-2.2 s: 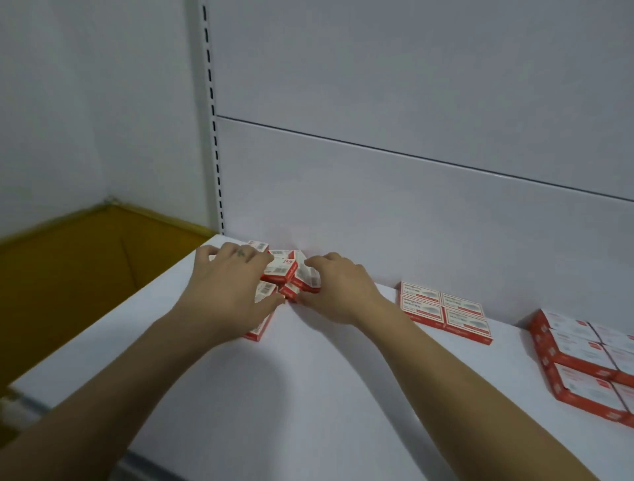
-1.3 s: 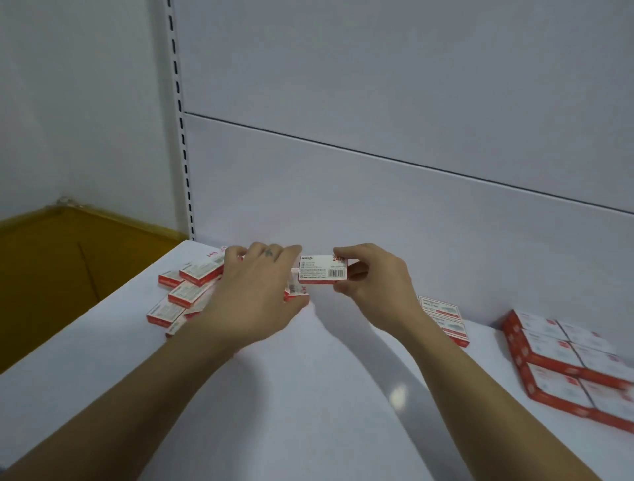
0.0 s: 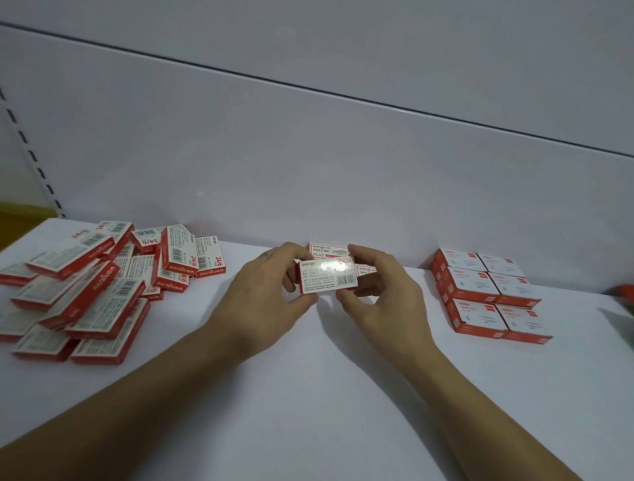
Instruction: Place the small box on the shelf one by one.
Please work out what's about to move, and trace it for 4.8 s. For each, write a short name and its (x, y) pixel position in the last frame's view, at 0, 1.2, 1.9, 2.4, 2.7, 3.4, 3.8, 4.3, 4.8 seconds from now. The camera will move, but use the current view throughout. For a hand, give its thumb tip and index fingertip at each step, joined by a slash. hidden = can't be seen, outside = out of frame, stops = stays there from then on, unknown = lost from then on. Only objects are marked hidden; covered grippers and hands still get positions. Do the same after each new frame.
small red and white staple box: (328, 276) (342, 287) (349, 282) (349, 278) (336, 294) (328, 296) (330, 293) (334, 294) (338, 298)
left hand: (320, 292)/(316, 257) (329, 303)/(320, 268) (343, 296)/(341, 258) (322, 290)/(335, 255) (328, 307)/(326, 263) (302, 294)/(288, 260) (305, 294)/(294, 253) (312, 300)/(302, 258) (264, 257)/(246, 220)
right hand: (339, 289)/(345, 250) (364, 267)/(340, 267) (351, 277)/(343, 257) (354, 278)/(351, 261) (336, 307)/(341, 280) (338, 302)/(336, 281) (341, 297)/(336, 281) (342, 299)/(337, 280) (272, 295)/(283, 240)

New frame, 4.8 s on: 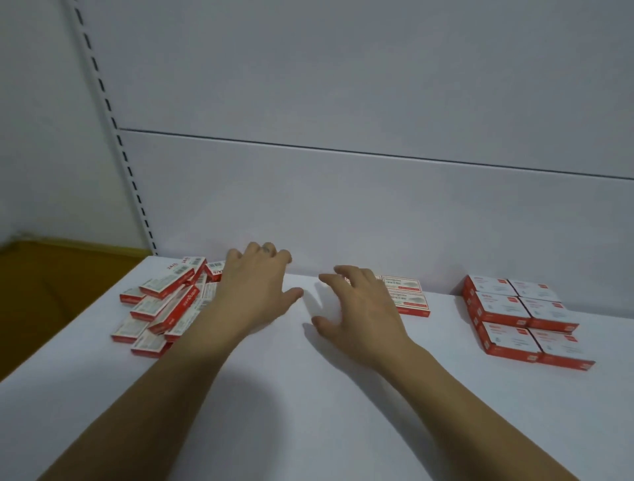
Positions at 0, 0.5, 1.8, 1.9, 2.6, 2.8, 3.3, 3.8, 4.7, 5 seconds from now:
small red and white staple box: (240, 274) (238, 271) (370, 302) (372, 307) (374, 303) (372, 302) (362, 304) (380, 322) (374, 308) (384, 312)
left hand: (305, 282)/(290, 253) (265, 282)/(230, 265) (362, 315)/(365, 288) (370, 326)/(371, 296) (357, 301)/(357, 319) (353, 297)/(350, 321) (352, 297)/(360, 297) (378, 330)/(375, 323) (367, 320)/(365, 287) (365, 326)/(366, 283)
right hand: (311, 313)/(320, 269) (279, 308)/(291, 272) (377, 321)/(380, 277) (377, 326)/(382, 282) (402, 294)/(389, 311) (399, 298)/(380, 308) (378, 323)/(367, 317) (382, 326)/(379, 294) (380, 329)/(379, 294) (390, 326)/(387, 300)

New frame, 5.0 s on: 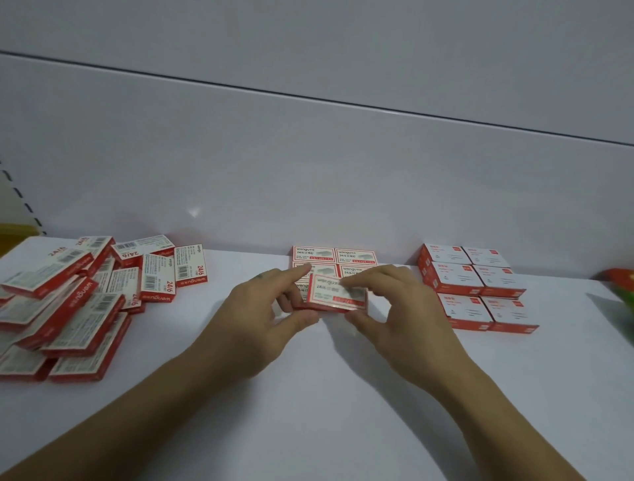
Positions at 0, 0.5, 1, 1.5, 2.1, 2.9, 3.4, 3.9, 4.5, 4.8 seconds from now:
small red and white staple box: (338, 293) (369, 295) stops
small red and white staple box: (56, 312) (56, 312) (56, 312) (56, 312) (63, 311) (72, 309) (194, 292) (443, 286) (466, 312) (469, 307)
left hand: (316, 312)/(316, 262) (304, 310)/(298, 296) (304, 312)/(298, 299) (306, 306)/(301, 270) (165, 324)/(140, 268) (96, 315)/(53, 289) (200, 307)/(179, 260) (419, 303)/(443, 256) (451, 332)/(468, 287) (452, 332)/(451, 289)
right hand: (344, 309)/(341, 280) (377, 307)/(370, 287) (366, 303)/(365, 291) (332, 296)/(349, 232) (177, 337)/(181, 261) (185, 350)/(177, 273) (277, 331)/(268, 264) (446, 316)/(450, 251) (459, 327)/(451, 276) (461, 322)/(459, 277)

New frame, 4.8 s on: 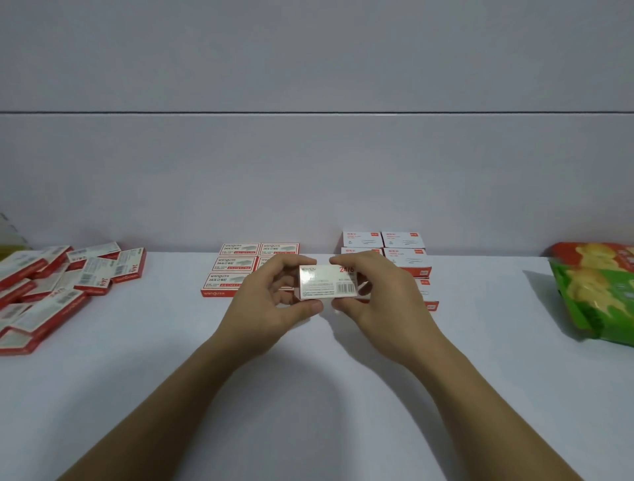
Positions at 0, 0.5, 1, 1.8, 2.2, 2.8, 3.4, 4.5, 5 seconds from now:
small red and white staple box: (328, 282) (316, 284) (323, 277) (337, 269) (330, 263) (293, 252) (234, 242) stops
left hand: (320, 307)/(314, 266) (326, 298)/(316, 267) (326, 299)/(314, 266) (328, 299)/(320, 257) (312, 285)/(307, 237) (281, 265)/(281, 231) (227, 252)/(222, 230) (227, 249)/(219, 224) (76, 274)/(64, 241)
right hand: (332, 298)/(329, 256) (313, 284)/(319, 263) (351, 262)/(325, 264) (344, 265)/(339, 242) (337, 270)/(342, 240) (305, 273)/(308, 233) (271, 251)/(275, 224) (239, 260)/(256, 217) (105, 274)/(121, 240)

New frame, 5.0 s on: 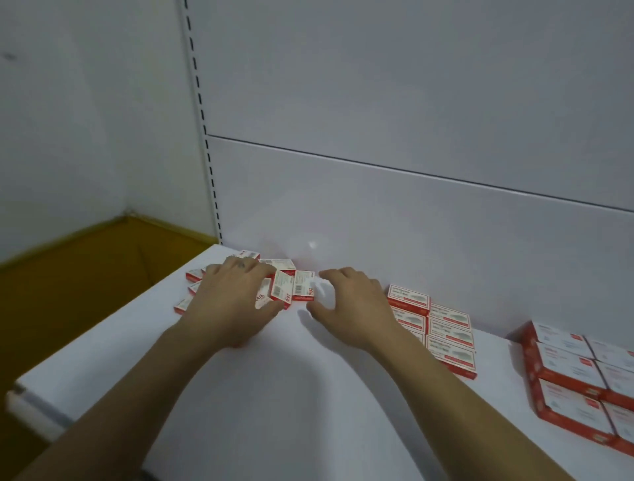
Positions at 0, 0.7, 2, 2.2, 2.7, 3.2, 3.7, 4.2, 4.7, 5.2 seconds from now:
small red and white staple box: (252, 313) (251, 311) (459, 315) (490, 329) (476, 343) (493, 361) (487, 356) (498, 357) (508, 346) (485, 338)
left hand: (289, 293)/(278, 259) (250, 321)/(248, 275) (455, 334)/(455, 281) (484, 352)/(486, 308) (473, 365)/(476, 324) (503, 388)/(512, 344) (497, 388)/(494, 341) (484, 346)/(489, 325) (479, 345)/(496, 322) (468, 343)/(475, 313)
right hand: (307, 299)/(317, 269) (260, 313)/(243, 278) (464, 335)/(469, 303) (492, 349)/(501, 316) (489, 361)/(488, 319) (496, 353)/(473, 338) (515, 359)/(497, 342) (490, 375)/(495, 320) (526, 346)/(528, 324) (496, 356)/(511, 317)

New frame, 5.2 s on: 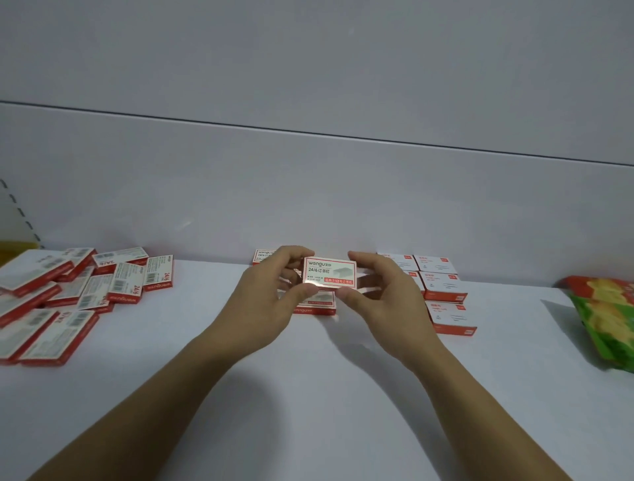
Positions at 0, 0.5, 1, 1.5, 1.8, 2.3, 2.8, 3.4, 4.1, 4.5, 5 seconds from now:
small red and white staple box: (329, 274) (316, 248) (315, 261) (311, 261) (316, 262) (316, 262) (316, 262) (316, 262) (316, 262) (316, 262) hidden
small red and white staple box: (126, 282) (126, 282) (126, 282) (126, 282) (126, 282) (126, 282) (126, 282) (124, 277) (177, 239) (291, 251) (328, 277)
left hand: (315, 282)/(315, 253) (271, 258)/(266, 234) (278, 277)/(269, 252) (279, 277)/(270, 253) (275, 274)/(266, 245) (171, 288)/(156, 257) (124, 303)/(95, 271) (132, 280)/(111, 262) (183, 258)/(147, 196) (288, 273)/(276, 208) (319, 296)/(322, 254)
right hand: (339, 287)/(347, 250) (325, 255)/(321, 238) (321, 267)/(323, 255) (301, 275)/(313, 253) (302, 268)/(319, 231) (212, 286)/(217, 240) (139, 313)/(150, 269) (172, 327)/(185, 291) (219, 259)/(223, 209) (309, 273)/(312, 216) (337, 289)/(335, 253)

